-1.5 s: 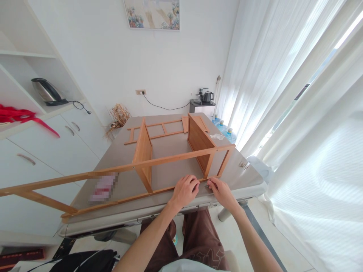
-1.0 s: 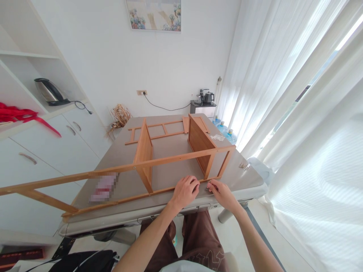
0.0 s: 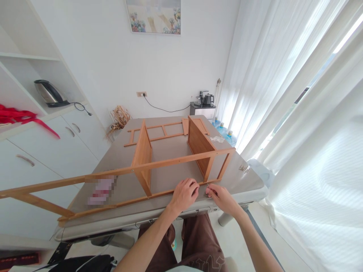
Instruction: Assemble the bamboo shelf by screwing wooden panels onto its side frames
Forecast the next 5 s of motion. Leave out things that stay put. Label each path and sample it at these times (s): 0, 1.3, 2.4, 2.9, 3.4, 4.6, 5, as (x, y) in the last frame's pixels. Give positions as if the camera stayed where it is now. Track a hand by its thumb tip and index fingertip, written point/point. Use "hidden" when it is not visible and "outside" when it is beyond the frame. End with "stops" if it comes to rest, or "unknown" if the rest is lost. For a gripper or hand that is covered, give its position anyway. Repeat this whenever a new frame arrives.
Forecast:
small metal hex key: (207, 191) (202, 183) (203, 180) (216, 188) (216, 188) (210, 182) (211, 185)
left hand: (196, 189)/(199, 189) (198, 183)/(200, 182) (200, 179)/(201, 180) (201, 181)/(201, 176) (209, 187)/(204, 176) (208, 186)/(204, 182) (208, 187)/(203, 182)
right hand: (209, 187)/(210, 195) (206, 180)/(203, 185) (208, 178)/(204, 183) (218, 184)/(216, 188) (219, 187)/(217, 190) (214, 178)/(213, 183) (214, 183)/(211, 185)

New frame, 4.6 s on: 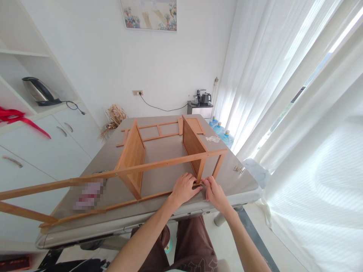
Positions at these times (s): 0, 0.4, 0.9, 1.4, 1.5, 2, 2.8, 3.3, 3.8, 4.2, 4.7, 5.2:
left hand: (201, 188)/(197, 183) (201, 189)/(196, 184) (198, 187)/(196, 173) (197, 187)/(197, 176) stops
right hand: (206, 180)/(206, 185) (207, 185)/(204, 187) (207, 190)/(205, 194) (206, 188)/(205, 193) (206, 188)/(204, 192) (206, 188)/(203, 191) (205, 189)/(205, 186) (204, 192)/(204, 188) (204, 192)/(203, 192) (204, 193)/(203, 193) (209, 190)/(208, 187) (210, 188)/(208, 187)

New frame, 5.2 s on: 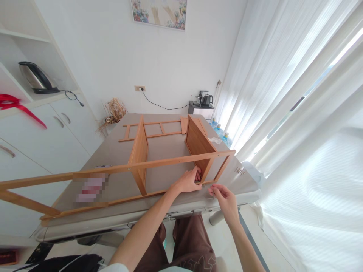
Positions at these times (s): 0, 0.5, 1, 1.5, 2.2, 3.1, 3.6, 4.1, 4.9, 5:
right hand: (215, 187)/(212, 187) (214, 186)/(212, 184) (209, 192)/(207, 191) (208, 191)/(206, 191) (207, 193)/(205, 190) (209, 189)/(211, 185) (210, 191)/(211, 190) (209, 191)/(208, 192) (207, 193)/(205, 190) (207, 192)/(206, 190)

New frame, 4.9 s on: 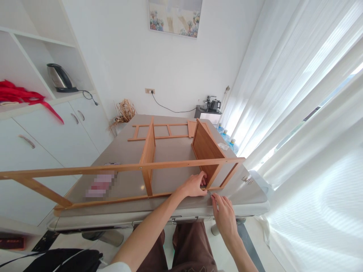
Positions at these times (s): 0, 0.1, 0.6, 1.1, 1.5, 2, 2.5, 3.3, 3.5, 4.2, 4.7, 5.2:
right hand: (213, 199)/(211, 196) (214, 198)/(212, 196) (215, 194)/(219, 192) (215, 198)/(215, 199) (214, 197)/(213, 197) (213, 196)/(212, 197) (216, 195)/(217, 197) (213, 197)/(211, 196) (213, 196)/(212, 196) (215, 197)/(214, 198) (213, 199)/(211, 196) (215, 201)/(210, 196)

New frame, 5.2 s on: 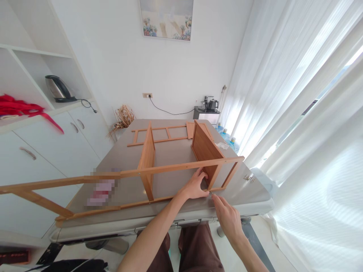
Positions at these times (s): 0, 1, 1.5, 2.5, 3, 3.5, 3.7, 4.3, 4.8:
small metal hex key: (212, 193) (214, 198) (212, 196) (214, 197) (213, 195) (211, 195) (212, 195) (216, 197) (217, 198)
right hand: (217, 203)/(211, 198) (218, 203)/(215, 199) (217, 204)/(212, 199) (218, 197)/(217, 201) (216, 200)/(214, 198) (217, 202)/(212, 197) (218, 202)/(212, 196) (218, 201)/(216, 199) (221, 198)/(219, 200)

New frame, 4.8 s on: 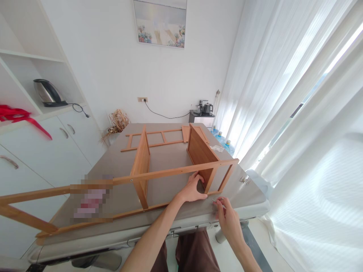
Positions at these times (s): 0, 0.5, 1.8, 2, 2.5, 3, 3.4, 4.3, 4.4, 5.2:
right hand: (218, 202)/(216, 204) (214, 202)/(212, 204) (213, 202)/(210, 204) (212, 203)/(211, 206) (211, 203)/(211, 206) (212, 203)/(211, 206) (212, 203)/(211, 205) (211, 202)/(210, 204) (211, 201)/(210, 204) (213, 204)/(210, 203)

